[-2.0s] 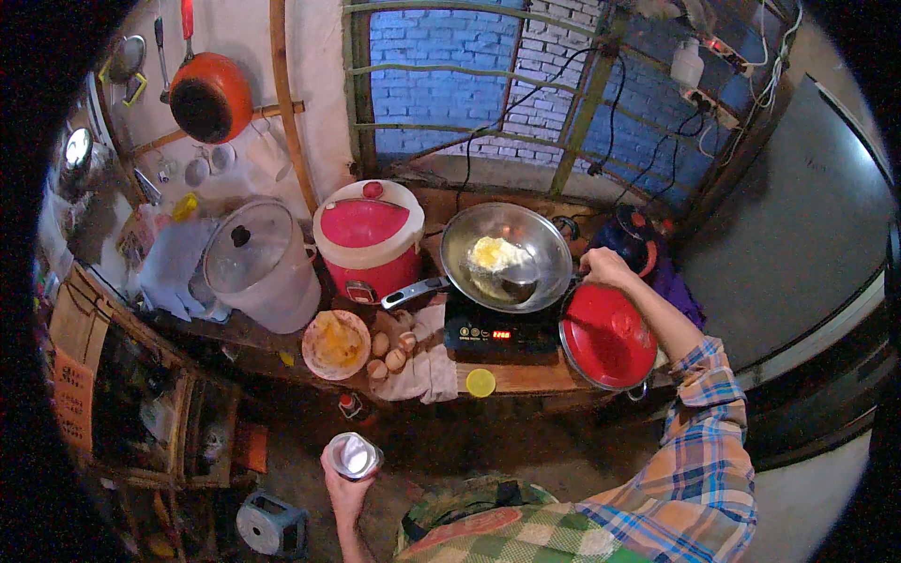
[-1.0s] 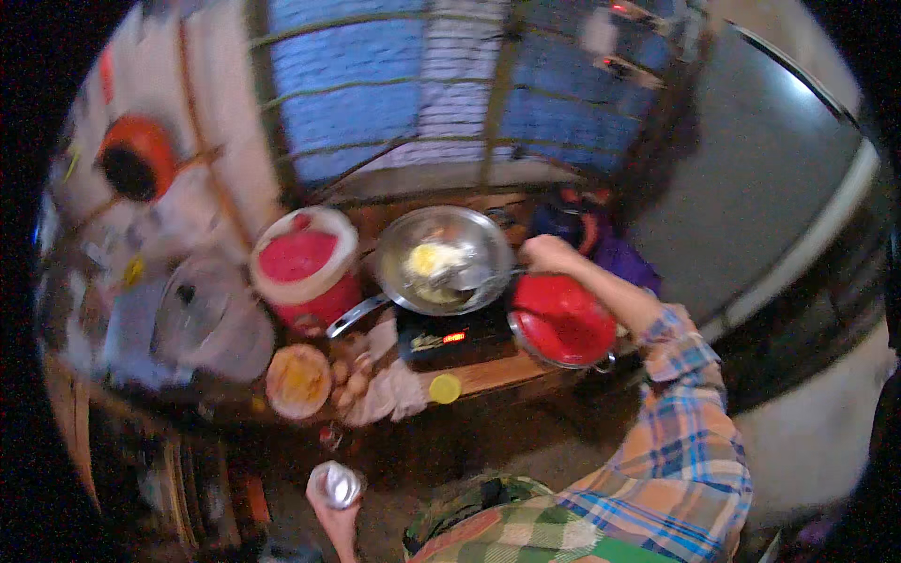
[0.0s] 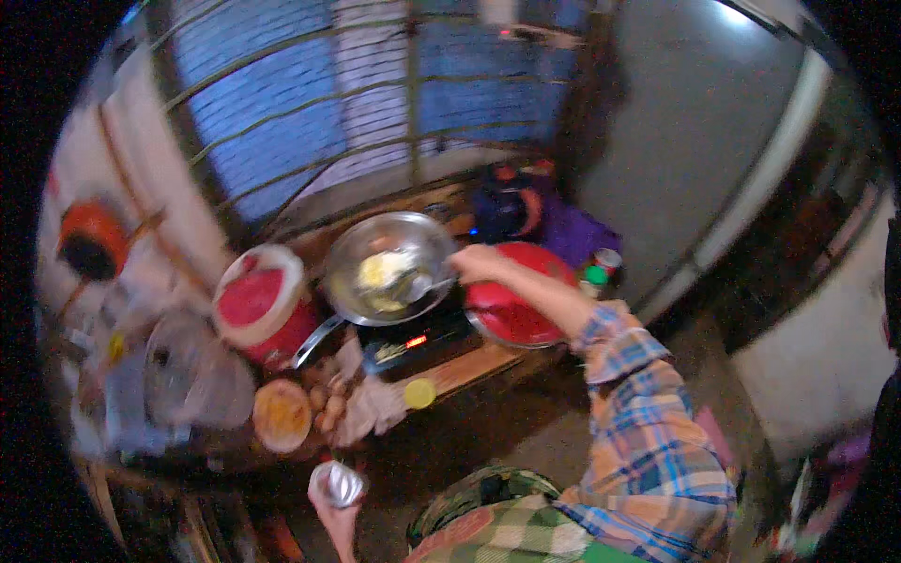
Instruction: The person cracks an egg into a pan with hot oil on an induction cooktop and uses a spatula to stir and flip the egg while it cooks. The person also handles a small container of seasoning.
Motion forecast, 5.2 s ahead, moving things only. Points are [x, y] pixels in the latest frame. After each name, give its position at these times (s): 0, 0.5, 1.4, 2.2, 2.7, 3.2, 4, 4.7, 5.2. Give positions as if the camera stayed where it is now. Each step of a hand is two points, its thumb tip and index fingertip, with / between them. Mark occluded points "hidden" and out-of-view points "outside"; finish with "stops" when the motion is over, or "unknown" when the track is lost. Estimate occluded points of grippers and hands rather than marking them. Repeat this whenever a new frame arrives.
small seasoning jar: [341, 484] [335, 506] [333, 506] [370, 392] stops
metal spatula with black handle: [436, 284] [441, 286] [429, 278] [436, 290] [403, 270] [426, 253] [401, 278] [450, 264] [453, 265]
frying egg: [386, 269] [386, 269] [386, 269] [386, 269] [366, 263] [402, 267] [373, 282] stops
left hand: [357, 498]/[323, 475] [364, 513]/[320, 498] [364, 507]/[320, 495] [390, 398]/[356, 391] [374, 442]/[336, 444] [349, 480]/[345, 476] [345, 484]/[343, 483] [357, 484]/[356, 484] [363, 487]/[361, 486]
right hand: [455, 281]/[451, 273] [470, 271]/[462, 259] [471, 263]/[462, 248] [476, 283]/[468, 267] [442, 266]/[434, 257] [451, 224]/[444, 222] [437, 302]/[442, 300] [493, 263]/[483, 252] [495, 254]/[480, 243]

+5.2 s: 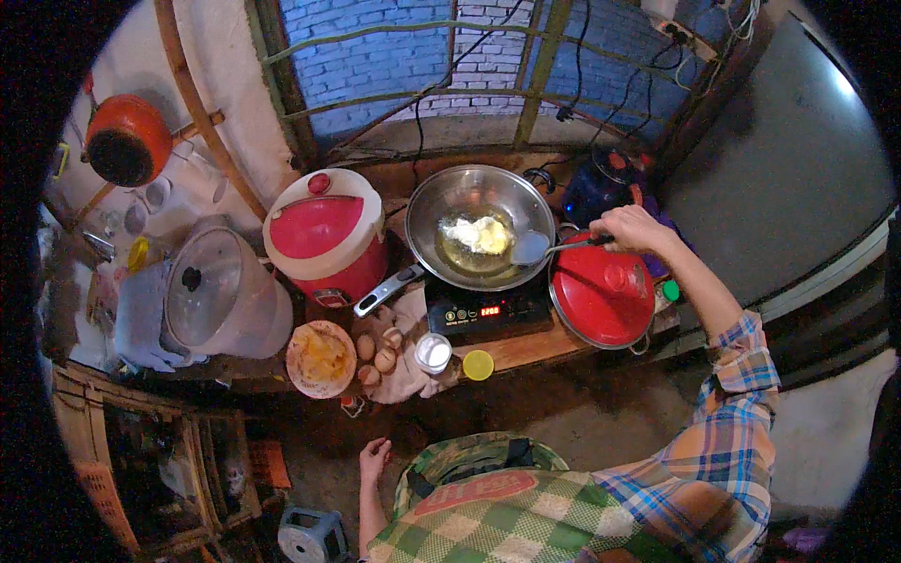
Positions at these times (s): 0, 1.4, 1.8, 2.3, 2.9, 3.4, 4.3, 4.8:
metal spatula with black handle: [563, 246] [516, 232] [526, 220] [536, 238] [543, 234] [514, 219] [546, 209] [532, 209]
frying egg: [480, 235] [448, 213] [456, 236] [456, 236] [456, 236] [456, 236] [486, 243] [490, 249]
left hand: [388, 441]/[385, 439] [387, 456]/[383, 456] [391, 470]/[389, 471] [388, 468]/[388, 470] [393, 467]/[394, 470] [397, 474]/[399, 479] [402, 456]/[400, 460] [408, 479]/[407, 482]
right hand: [608, 250]/[596, 234] [564, 244]/[559, 232] [574, 238]/[566, 226] [590, 256]/[584, 241] [597, 242]/[589, 228] [566, 232]/[556, 219] [604, 227]/[591, 218] [577, 216]/[566, 210]

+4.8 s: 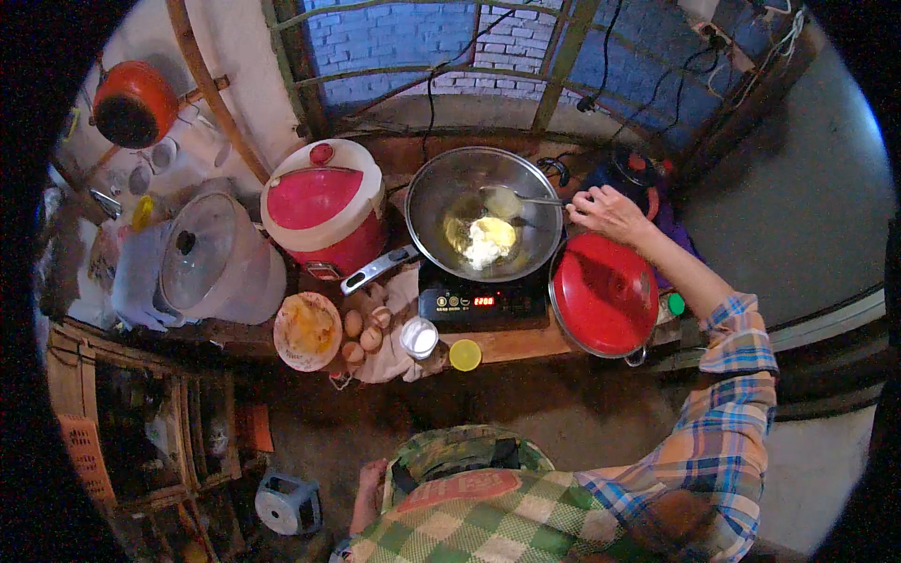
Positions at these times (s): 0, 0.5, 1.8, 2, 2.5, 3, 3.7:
metal spatula with black handle: [538, 201] [567, 226] [494, 239] [498, 229] [502, 239] [552, 239] [493, 232]
frying egg: [489, 239] [470, 237] [450, 201] [455, 202] [458, 228] [457, 227] [461, 192]
left hand: [385, 460]/[384, 463] [378, 440]/[379, 444] [365, 447]/[367, 451] [365, 440]/[367, 444] [367, 444]/[366, 448] [363, 437]/[364, 441] [359, 441]/[360, 447]
right hand: [585, 215]/[574, 207] [618, 225]/[607, 218] [532, 266]/[531, 251] [528, 262]/[528, 247] [542, 277]/[537, 264] [600, 251]/[592, 236] [524, 262]/[524, 248]

